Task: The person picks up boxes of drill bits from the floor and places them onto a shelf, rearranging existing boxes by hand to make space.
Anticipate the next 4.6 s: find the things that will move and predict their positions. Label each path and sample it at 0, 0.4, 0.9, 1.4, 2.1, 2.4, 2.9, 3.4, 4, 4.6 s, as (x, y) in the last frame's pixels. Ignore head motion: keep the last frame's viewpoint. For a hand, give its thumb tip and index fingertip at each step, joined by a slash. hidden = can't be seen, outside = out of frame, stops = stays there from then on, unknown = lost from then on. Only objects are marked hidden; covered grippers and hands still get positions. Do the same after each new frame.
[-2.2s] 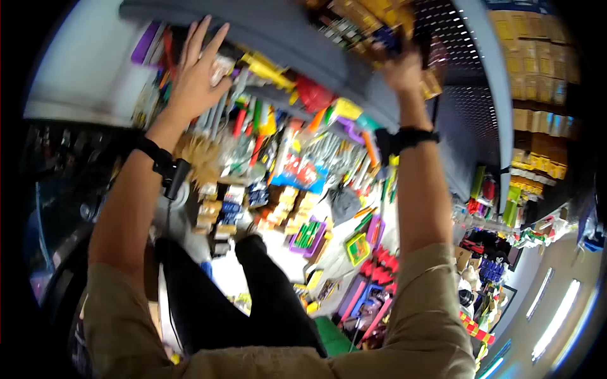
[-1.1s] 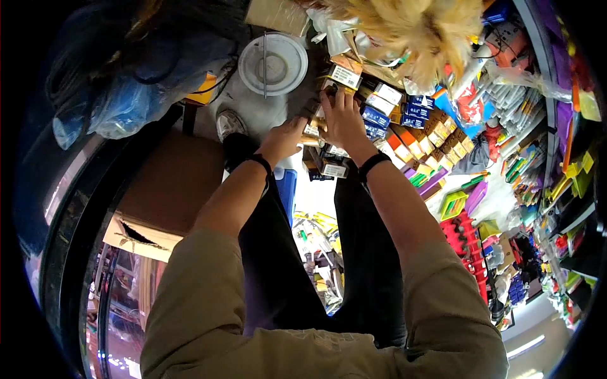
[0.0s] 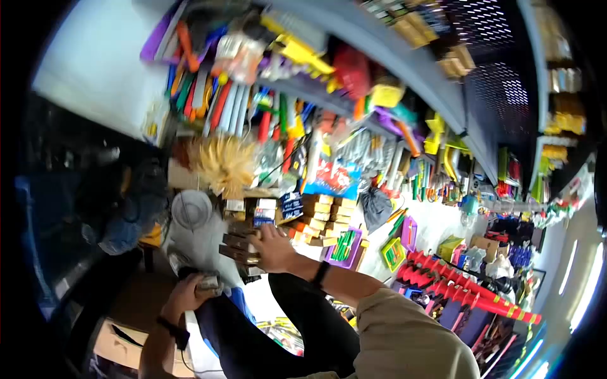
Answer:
stack of brown drill bit boxes: (241, 244) (502, 150) (516, 109) (491, 110) (477, 83) (478, 88) stops
gold hammer drill bit box: (209, 286) (225, 329) (279, 338) (269, 315) (355, 262) (487, 198) (460, 153) (430, 126) (338, 165) (286, 209)
black and yellow drill bit box: (206, 280) (225, 334) (288, 334) (276, 285) (367, 222) (537, 174) (550, 172) (522, 162) (450, 18) (447, 8)
left hand: (209, 293)/(203, 274) (211, 354)/(188, 329) outside/(220, 347) (245, 361)/(183, 307) (362, 336)/(253, 277) (481, 256)/(534, 213) (514, 206)/(443, 138) (452, 171)/(421, 130) (360, 205)/(292, 156) (292, 255)/(249, 200)
right hand: (260, 258)/(250, 235) (495, 196)/(530, 168) (506, 153)/(539, 133) (474, 131)/(487, 113) (459, 99)/(485, 83) (510, 146)/(461, 134) (493, 197)/(487, 156) (471, 183)/(451, 163) (454, 16)/(454, 14) outside

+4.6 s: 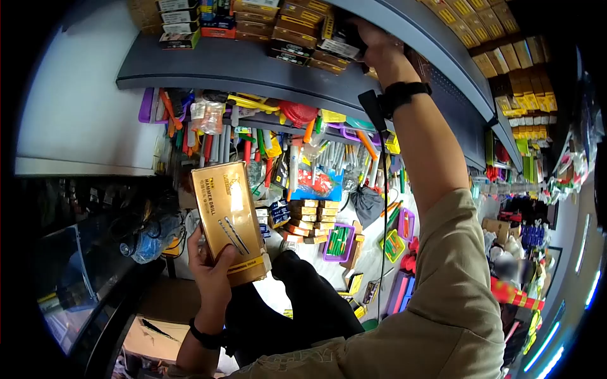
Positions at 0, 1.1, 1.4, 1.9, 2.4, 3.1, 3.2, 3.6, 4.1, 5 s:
gold hammer drill bit box: (230, 224) (346, 88) (355, 70) (351, 51) (351, 51) (351, 51) (351, 51) (351, 51) (351, 51) (358, 49)
black and yellow drill bit box: (341, 36) (452, 226) (462, 271) (461, 215) (442, 119) stops
yellow and blue drill bit box: hidden (426, 211) (445, 260) (442, 203) (421, 115) hidden hidden hidden hidden hidden
left hand: (229, 247)/(207, 221) (341, 106)/(325, 66) (359, 76)/(337, 52) (361, 69)/(351, 54) (258, 348)/(256, 341) (190, 357)/(188, 350) (189, 358)/(187, 351) outside unknown
right hand: (349, 16)/(351, 16) (441, 262)/(447, 250) (460, 286)/(451, 276) (456, 228)/(453, 220) (438, 134)/(439, 139) (338, 368)/(335, 366) (338, 369)/(335, 367) (357, 350)/(354, 349) (547, 246)/(549, 239) (400, 102)/(427, 90)

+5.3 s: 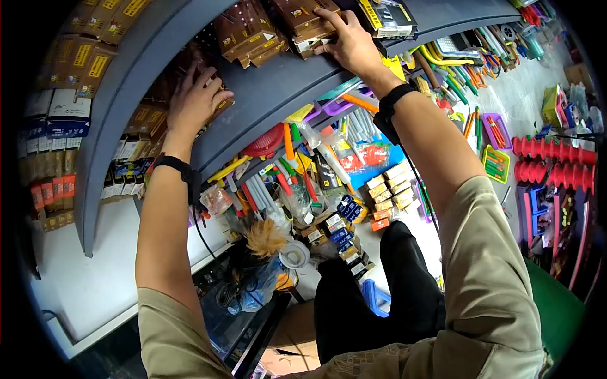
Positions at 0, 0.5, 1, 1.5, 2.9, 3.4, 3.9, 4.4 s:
stack of brown drill bit boxes: (308, 24) (304, 20) (318, 52) (322, 50) (181, 110) (208, 99) stops
stack of brown drill bit boxes: (249, 34) (249, 34) (249, 34) (249, 34) (249, 34) (242, 45) (224, 63) (228, 64)
left hand: (230, 96)/(218, 81) (245, 110)/(241, 94) (233, 102)/(235, 92) (229, 105)/(230, 94) (203, 119)/(159, 125) (211, 112)/(175, 102) stops
right hand: (320, 46)/(316, 8) (297, 53)/(311, 9) (319, 102)/(360, 54) (349, 65)/(338, 59) (163, 85)/(169, 62) (239, 35)/(264, 14) (216, 52)/(240, 25) (385, 16)/(419, 28)

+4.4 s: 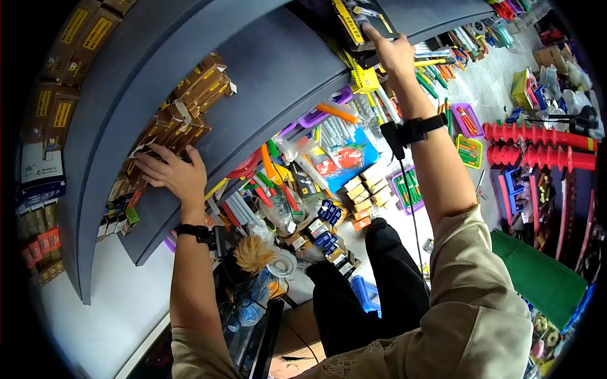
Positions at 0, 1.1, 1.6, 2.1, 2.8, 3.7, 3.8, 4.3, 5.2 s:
black and yellow drill bit box: (365, 21) (197, 84) (187, 89) (181, 85) (202, 76) hidden hidden hidden hidden
yellow and blue drill bit box: hidden hidden (198, 97) (196, 95) (214, 95) hidden hidden hidden hidden
right hand: (364, 27)/(396, 36) (199, 52)/(200, 38) (175, 90)/(197, 46) (186, 111)/(187, 52) (217, 55)/(236, 52) unknown

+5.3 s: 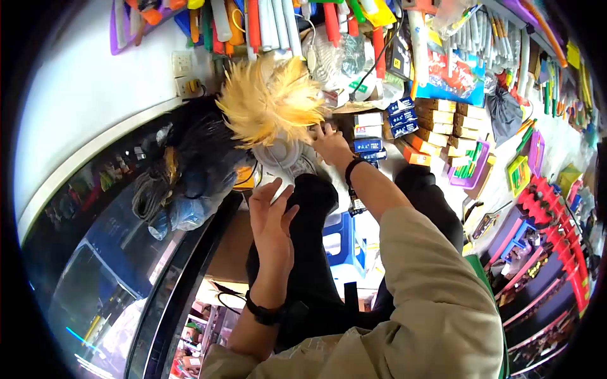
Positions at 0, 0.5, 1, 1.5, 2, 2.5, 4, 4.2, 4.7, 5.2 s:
gold hammer drill bit box: (325, 128) (410, 339) hidden hidden hidden hidden hidden hidden hidden hidden
left hand: (280, 196)/(273, 182) (316, 272)/(391, 243) unknown
right hand: (328, 153)/(310, 137) (415, 374)/outside unknown

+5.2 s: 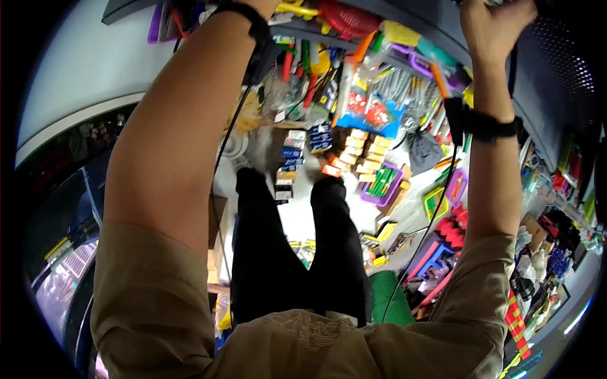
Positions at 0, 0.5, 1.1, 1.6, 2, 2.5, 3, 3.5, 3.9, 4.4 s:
bunch of black and yellow drill bit boxes: (284, 193) (284, 193) (284, 193) (284, 191) (284, 195) (284, 203) (298, 213) outside hidden outside
yellow and blue drill bit box: hidden hidden hidden hidden hidden hidden (318, 209) (454, 315) (492, 378) (494, 358)

